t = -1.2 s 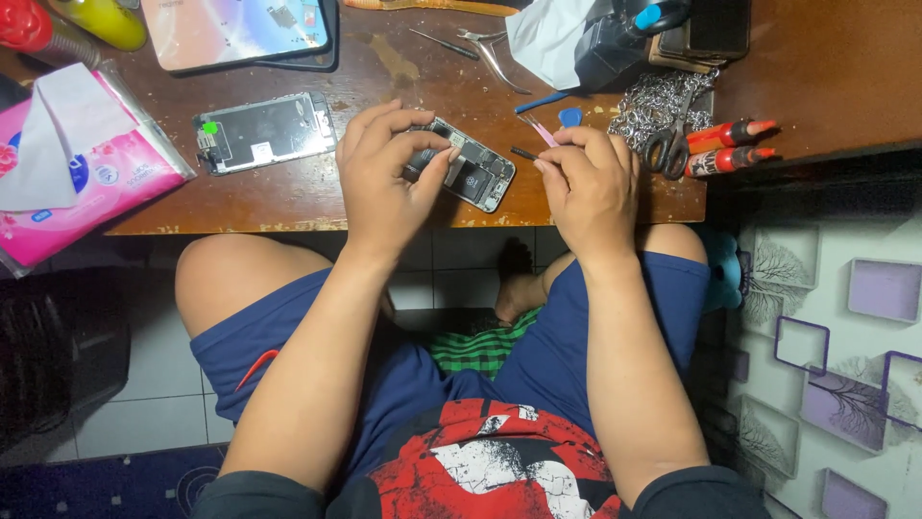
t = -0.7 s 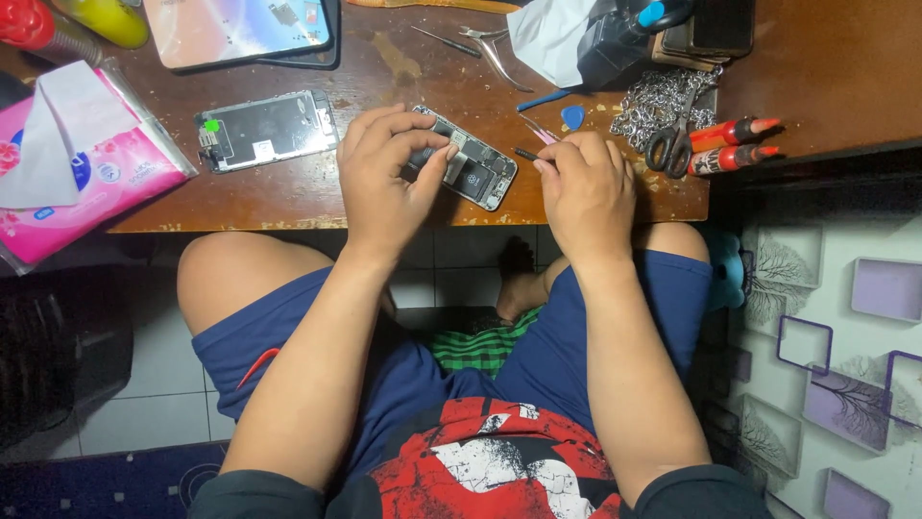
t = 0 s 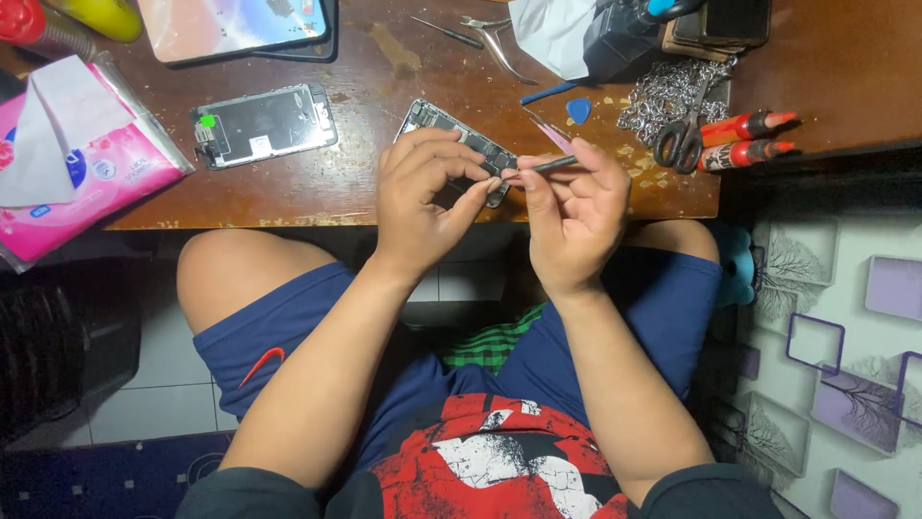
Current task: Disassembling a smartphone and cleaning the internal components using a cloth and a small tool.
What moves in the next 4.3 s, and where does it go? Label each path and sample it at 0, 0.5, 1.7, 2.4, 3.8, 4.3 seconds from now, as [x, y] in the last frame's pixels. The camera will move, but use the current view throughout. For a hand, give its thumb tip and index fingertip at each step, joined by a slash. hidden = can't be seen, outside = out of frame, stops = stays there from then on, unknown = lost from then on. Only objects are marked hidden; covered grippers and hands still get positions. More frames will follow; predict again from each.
small black precision screwdriver: [547, 166] [534, 171] [553, 161] [536, 166] [519, 180] hidden
left hand: [493, 176]/[483, 178] [492, 181]/[483, 181] [516, 177]/[503, 180] [494, 186]/[500, 176] [449, 171]/[452, 129] [446, 179]/[444, 123]
right hand: [532, 175]/[582, 143] [518, 174]/[560, 145] [545, 175]/[571, 144] [530, 173]/[545, 152] [515, 182]/[520, 178] [501, 166]/[544, 162]

